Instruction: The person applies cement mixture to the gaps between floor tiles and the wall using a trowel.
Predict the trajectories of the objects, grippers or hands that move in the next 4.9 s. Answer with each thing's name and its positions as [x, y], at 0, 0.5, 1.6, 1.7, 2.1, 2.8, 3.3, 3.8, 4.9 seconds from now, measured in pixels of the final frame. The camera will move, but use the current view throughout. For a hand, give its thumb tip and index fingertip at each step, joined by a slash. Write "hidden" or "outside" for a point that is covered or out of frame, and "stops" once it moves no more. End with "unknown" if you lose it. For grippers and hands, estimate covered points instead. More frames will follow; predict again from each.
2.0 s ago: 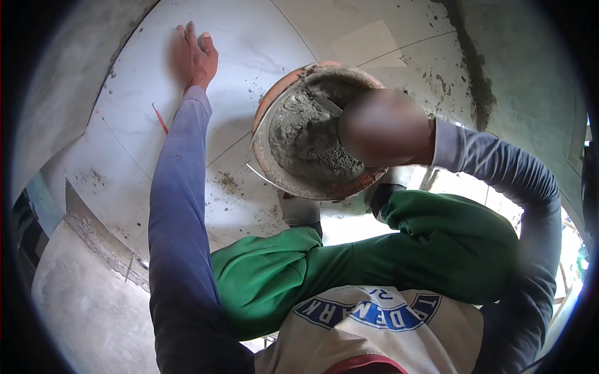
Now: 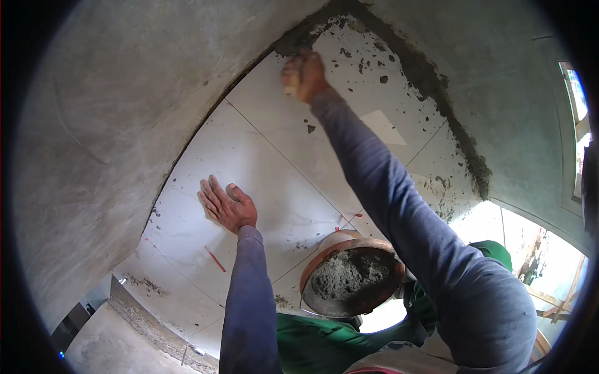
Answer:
wooden-handled trowel: [296, 51] [307, 42] [270, 63] [275, 67] [253, 71] [304, 47] [353, 39] [362, 23] [346, 44]
right hand: [292, 53]/[284, 62] [316, 33]/[309, 41] [277, 64]/[269, 75] [281, 74]/[276, 87] [258, 73]/[250, 85] [305, 42]/[298, 50] [353, 43]/[349, 51] [365, 41]/[367, 36] [346, 54]/[343, 57]

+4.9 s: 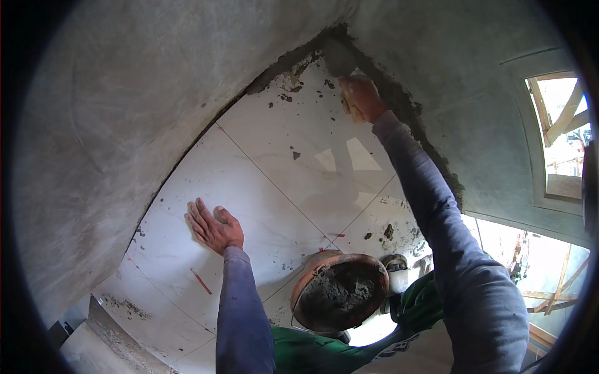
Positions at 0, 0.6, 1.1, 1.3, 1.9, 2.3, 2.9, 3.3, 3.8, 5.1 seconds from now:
wooden-handled trowel: [343, 72] [308, 62] [272, 84] [258, 83] [319, 241] [378, 276] [373, 286] [365, 287] [280, 146] [281, 75]
left hand: [218, 210]/[197, 199] [221, 208]/[200, 198] [219, 210]/[198, 202] [224, 203]/[202, 194] [211, 206]/[193, 199] [222, 206]/[205, 193] [208, 258]/[187, 252] [190, 249]/[172, 247] stops
right hand: [342, 82]/[339, 84] [317, 57]/[310, 64] [276, 88]/[268, 98] [261, 85]/[253, 93] [346, 244]/[349, 237] [396, 287]/[397, 286] [391, 288]/[398, 282] [385, 287]/[388, 284] [288, 143]/[304, 141] [304, 82]/[296, 72]

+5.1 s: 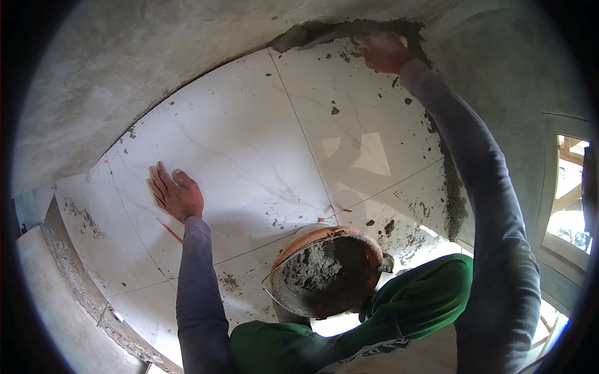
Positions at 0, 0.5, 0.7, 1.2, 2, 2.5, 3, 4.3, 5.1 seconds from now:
wooden-handled trowel: [344, 37] [368, 34] [341, 27] [355, 27] [332, 30] [349, 243] [351, 266] [283, 42] [312, 40]
right hand: [363, 52]/[359, 41] [385, 43]/[378, 31] [362, 34]/[358, 23] [374, 29]/[371, 28] [351, 39]/[349, 29] [386, 252]/[385, 248] [374, 267]/[377, 262] [304, 56]/[302, 42] [335, 54]/[336, 43]

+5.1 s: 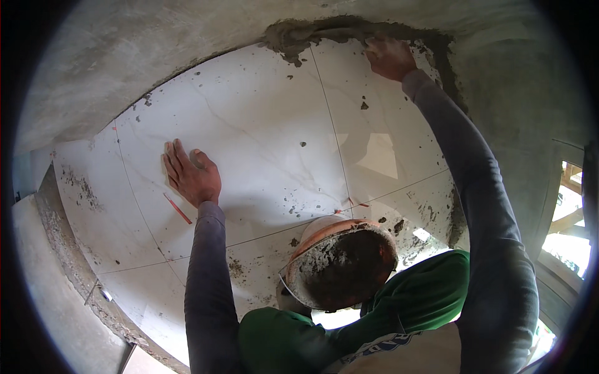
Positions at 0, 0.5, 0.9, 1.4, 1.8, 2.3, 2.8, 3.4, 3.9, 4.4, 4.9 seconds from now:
wooden-handled trowel: [348, 35] [350, 40] [343, 43] [349, 37] [340, 40] [327, 34] [317, 37] [322, 51] [350, 57] [344, 33] [313, 38]
right hand: [369, 52]/[370, 42] [370, 61]/[372, 52] [361, 62]/[360, 54] [367, 60]/[368, 50] [359, 59]/[358, 46] [346, 52]/[344, 43] [334, 52]/[336, 43] [341, 72]/[340, 63] [368, 74]/[369, 66] [360, 48]/[360, 41] [326, 51]/[328, 42]

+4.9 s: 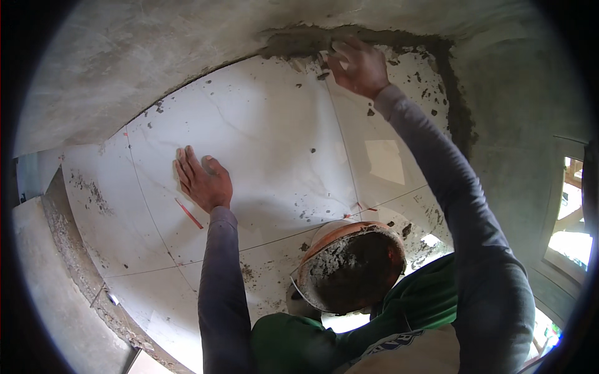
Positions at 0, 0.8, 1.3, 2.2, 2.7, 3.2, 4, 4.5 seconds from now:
wooden-handled trowel: [320, 47] [287, 63] [250, 74] [304, 128] [304, 128] [304, 128] [335, 86] [293, 45]
short cement-stained spacer strip: hidden hidden hidden [320, 67] hidden hidden [399, 173] [399, 173]
right hand: [334, 59]/[335, 50] [292, 65]/[284, 66] [258, 79]/[246, 83] [317, 78]/[321, 81] [307, 49]/[315, 46] [348, 86]/[351, 89] [348, 106]/[346, 97] [320, 56]/[318, 46]

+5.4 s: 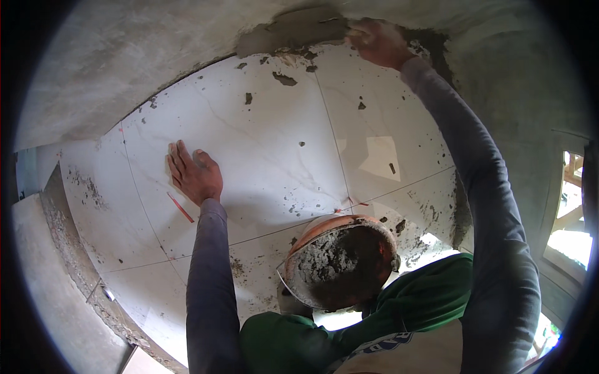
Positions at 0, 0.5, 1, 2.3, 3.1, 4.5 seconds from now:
wooden-handled trowel: [337, 27] [367, 159] [373, 256] [361, 238] [202, 182] [169, 119]
left hand: [198, 154]/[178, 143] [198, 151]/[181, 141] [196, 166]/[177, 152] [168, 242]/[161, 238] [137, 218]/[123, 218] [134, 217]/[121, 219]
right hand: [347, 38]/[346, 24] [389, 176]/[388, 170] [395, 271]/[402, 263] [391, 239]/[407, 248] [214, 179]/[234, 168] [170, 112]/[187, 114]

